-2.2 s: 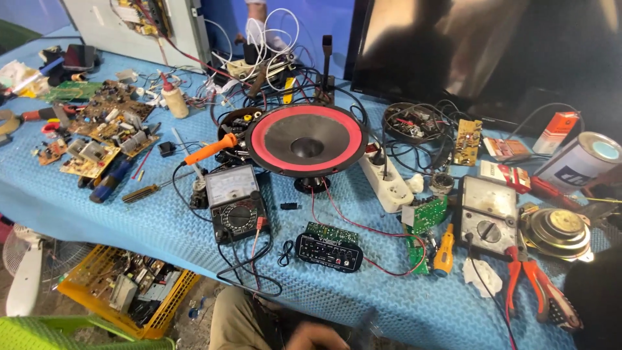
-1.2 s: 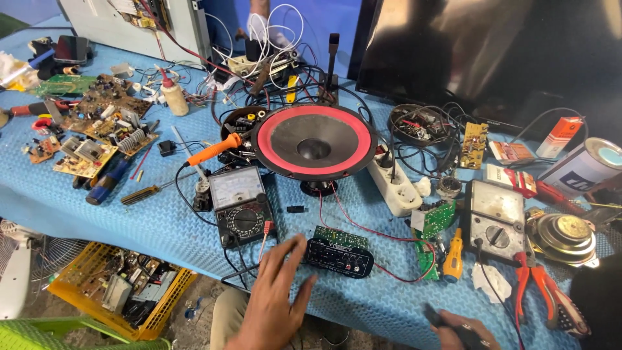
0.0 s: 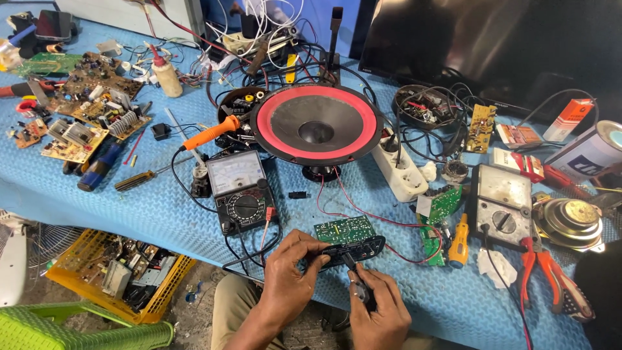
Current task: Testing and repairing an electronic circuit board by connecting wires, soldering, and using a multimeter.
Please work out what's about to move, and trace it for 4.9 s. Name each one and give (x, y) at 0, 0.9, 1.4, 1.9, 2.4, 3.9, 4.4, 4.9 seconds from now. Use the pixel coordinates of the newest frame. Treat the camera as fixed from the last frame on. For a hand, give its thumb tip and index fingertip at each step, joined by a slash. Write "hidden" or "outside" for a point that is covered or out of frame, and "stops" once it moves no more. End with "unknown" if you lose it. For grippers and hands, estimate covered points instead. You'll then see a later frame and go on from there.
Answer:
amplifier board with black control panel: (347, 241) (349, 242) (346, 241) (348, 240) (348, 241) (349, 236) (347, 237) (339, 230)
black power cord with plug: (360, 285) (357, 288) (361, 284) (357, 285) (357, 285) (411, 335) (428, 341) (419, 336)
green circuit board with metal heatsink: (439, 204) (439, 204) (439, 204) (439, 204) (439, 204) (439, 204) (439, 204) (446, 221)
left hand: (328, 257)/(329, 244) (327, 258)/(335, 250) (331, 264)/(334, 250) (334, 266)/(341, 247) (334, 269)/(343, 249) (333, 266)/(336, 234) (328, 263)/(334, 237) (318, 261)/(322, 239)
right hand: (352, 279)/(357, 268) (346, 281)/(351, 266) (348, 275)/(355, 261) (346, 282)/(354, 263) (345, 287)/(355, 262) (454, 280)/(468, 256) (456, 214)/(444, 181) (497, 239)/(465, 224)

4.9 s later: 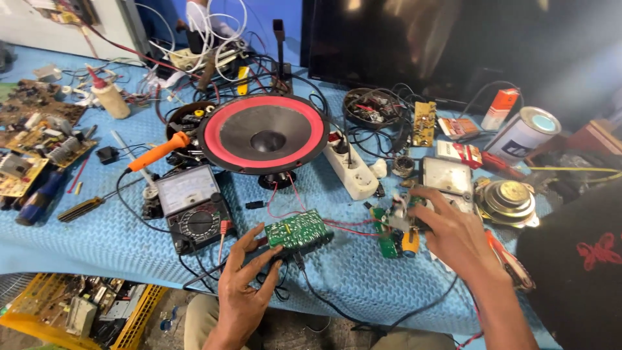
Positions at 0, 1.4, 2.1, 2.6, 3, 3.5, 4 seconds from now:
amplifier board with black control panel: (296, 234) (294, 233) (296, 225) (311, 224) (303, 229) (309, 231) (310, 235)
black power cord with plug: (381, 328) (331, 316) (328, 321) (328, 303) (347, 303) (327, 325) (311, 278)
left hand: (277, 268)/(279, 245) (269, 253)/(267, 245) (267, 251)/(266, 244) (290, 262)/(290, 252) (280, 248)/(278, 244) (282, 250)/(278, 247) (281, 258)/(281, 255)
right hand: (442, 225)/(413, 215) (331, 243)/(332, 233) (322, 249)/(325, 238) (328, 223)/(327, 211) (339, 232)/(300, 219) (319, 326)/(308, 321) (293, 262)/(299, 256)

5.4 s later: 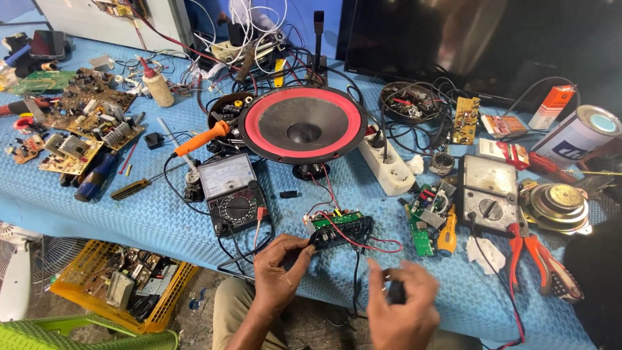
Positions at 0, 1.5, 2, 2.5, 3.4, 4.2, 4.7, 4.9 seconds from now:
black power cord with plug: (362, 313) (394, 318) (407, 318) (405, 317) (398, 319) stops
left hand: (313, 248)/(310, 245) (300, 248)/(297, 244) (298, 249)/(296, 243) (298, 250)/(295, 240) (298, 248)/(295, 243) stops
right hand: (370, 267)/(404, 272) (473, 221)/(455, 190) (469, 163)/(443, 152) (425, 174)/(401, 170) (418, 168)/(402, 170) (424, 172)/(401, 175) (421, 178)/(400, 181) (421, 178)/(400, 179)

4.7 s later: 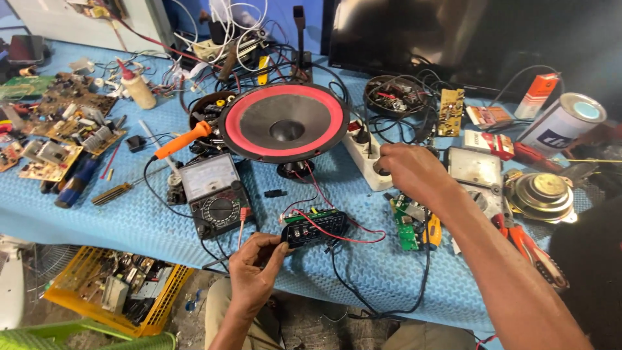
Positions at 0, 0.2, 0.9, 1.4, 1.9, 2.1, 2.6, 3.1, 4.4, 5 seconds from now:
right hand: (405, 172)/(384, 176) (405, 171)/(385, 173) (398, 172)/(386, 177) (366, 266)/(360, 262) (341, 237)/(356, 200) (339, 235)/(344, 222) (338, 238)/(343, 224) (338, 238)/(344, 223) (347, 232)/(346, 221) (350, 229)/(347, 210)

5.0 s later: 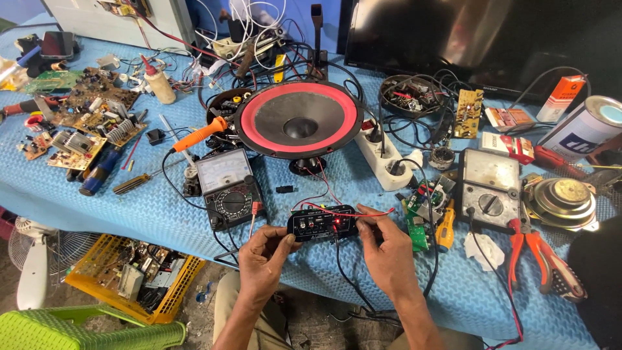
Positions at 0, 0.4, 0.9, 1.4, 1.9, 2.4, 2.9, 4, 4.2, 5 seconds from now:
right hand: (360, 226)/(358, 208) (360, 228)/(360, 220) (358, 227)/(358, 221) (355, 230)/(356, 221) (355, 231)/(354, 219) (356, 230)/(357, 219) (355, 231)/(356, 216) (336, 174)/(332, 167) (335, 170)/(328, 164) (330, 168)/(324, 163)

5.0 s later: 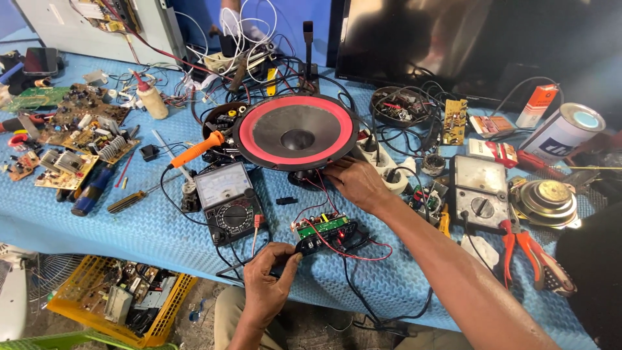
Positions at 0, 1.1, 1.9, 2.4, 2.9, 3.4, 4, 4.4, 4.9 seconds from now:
small black round speaker: (306, 178) (306, 178) (306, 178) (313, 192) (312, 201) (306, 200) stops
left hand: (298, 257)/(295, 252) (298, 256)/(295, 250) (298, 254)/(295, 250) (299, 257)/(296, 253) (299, 261)/(295, 258) (302, 267)/(297, 264) (303, 267)/(298, 264) (306, 268)/(301, 263) (307, 270)/(301, 265)
right hand: (329, 178)/(323, 173) (331, 188)/(325, 176) (338, 188)/(337, 191) (333, 190)/(326, 191) (323, 183)/(312, 176) (314, 182)/(318, 182) (354, 197)/(346, 189) (372, 236)/(366, 220) (369, 243)/(364, 228)

